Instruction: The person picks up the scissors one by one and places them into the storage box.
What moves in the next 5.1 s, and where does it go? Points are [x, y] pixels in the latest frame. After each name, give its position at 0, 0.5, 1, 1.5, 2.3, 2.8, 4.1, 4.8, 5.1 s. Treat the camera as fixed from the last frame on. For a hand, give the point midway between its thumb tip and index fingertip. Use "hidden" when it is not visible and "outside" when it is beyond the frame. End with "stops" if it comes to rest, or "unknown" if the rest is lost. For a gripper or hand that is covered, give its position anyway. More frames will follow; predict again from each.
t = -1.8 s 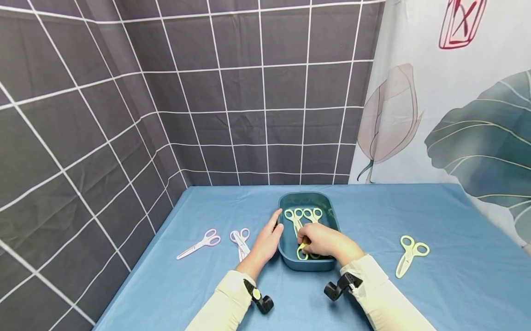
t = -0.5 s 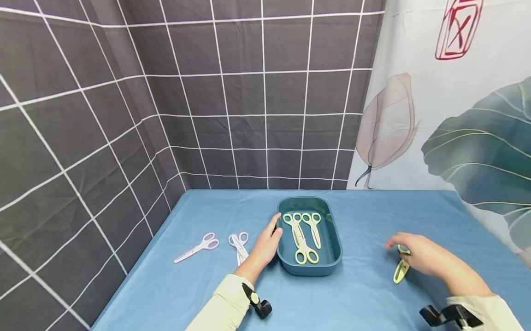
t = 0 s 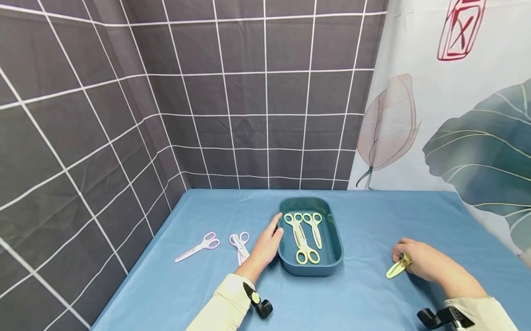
yellow safety scissors: [403, 264] [399, 264] [390, 251] [360, 229] [314, 218] [312, 225] [307, 240] stops
right hand: [407, 266] [407, 266] [395, 254] [361, 230] [318, 212] [315, 215] [311, 236] [312, 244] [310, 244]

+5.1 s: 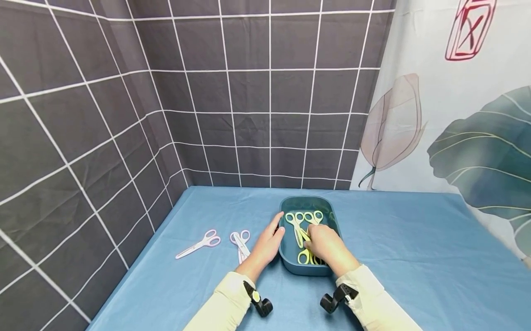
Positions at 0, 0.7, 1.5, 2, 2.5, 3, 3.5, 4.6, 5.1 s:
yellow safety scissors: [309, 239] [317, 249] stops
right hand: [311, 243] [312, 225] [323, 219] [329, 220] [334, 227] stops

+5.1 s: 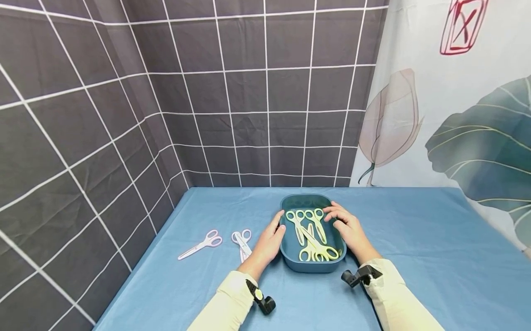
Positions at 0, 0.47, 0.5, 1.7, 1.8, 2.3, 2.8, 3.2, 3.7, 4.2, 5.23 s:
light blue safety scissors: [245, 246] [245, 246] [245, 246] [245, 246] [245, 246] [245, 246] [245, 246] [239, 258] [242, 254] [239, 247] [240, 224]
right hand: [335, 222] [335, 222] [335, 222] [335, 222] [335, 222] [335, 222] [335, 218] [337, 212] stops

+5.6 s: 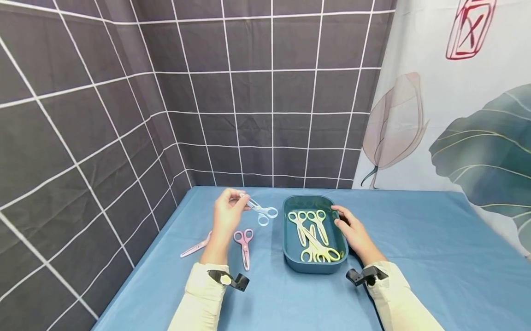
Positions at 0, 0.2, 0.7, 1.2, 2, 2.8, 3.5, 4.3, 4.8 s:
light blue safety scissors: [258, 208] [268, 208] [289, 222] [294, 234] [295, 243] [295, 243] [296, 243] [301, 244] [304, 244]
left hand: [250, 198] [259, 199] [285, 209] [293, 216] [297, 224] [294, 224] [293, 224] [300, 225] [306, 225]

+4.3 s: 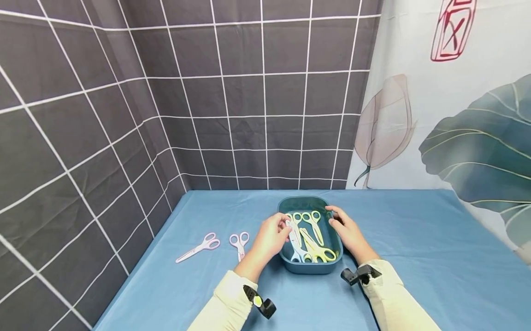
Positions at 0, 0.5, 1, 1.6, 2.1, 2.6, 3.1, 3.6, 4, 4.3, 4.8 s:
light blue safety scissors: [296, 245] [300, 245] [301, 250] [301, 254] [298, 248] stops
left hand: [295, 226] [301, 226] [302, 234] [303, 236] [294, 220] [255, 214] [227, 225] [229, 229] [228, 231] [240, 230] [251, 235]

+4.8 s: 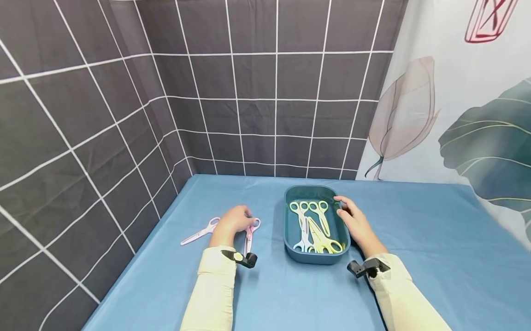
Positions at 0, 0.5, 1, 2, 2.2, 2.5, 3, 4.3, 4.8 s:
pink safety scissors: [250, 233] [249, 233] [249, 233] [246, 232] [247, 231] [248, 222] [280, 192] [322, 216] [321, 217]
left hand: [256, 222] [251, 222] [253, 230] [249, 236] [251, 237] [254, 221] [283, 190] [325, 214] [322, 217]

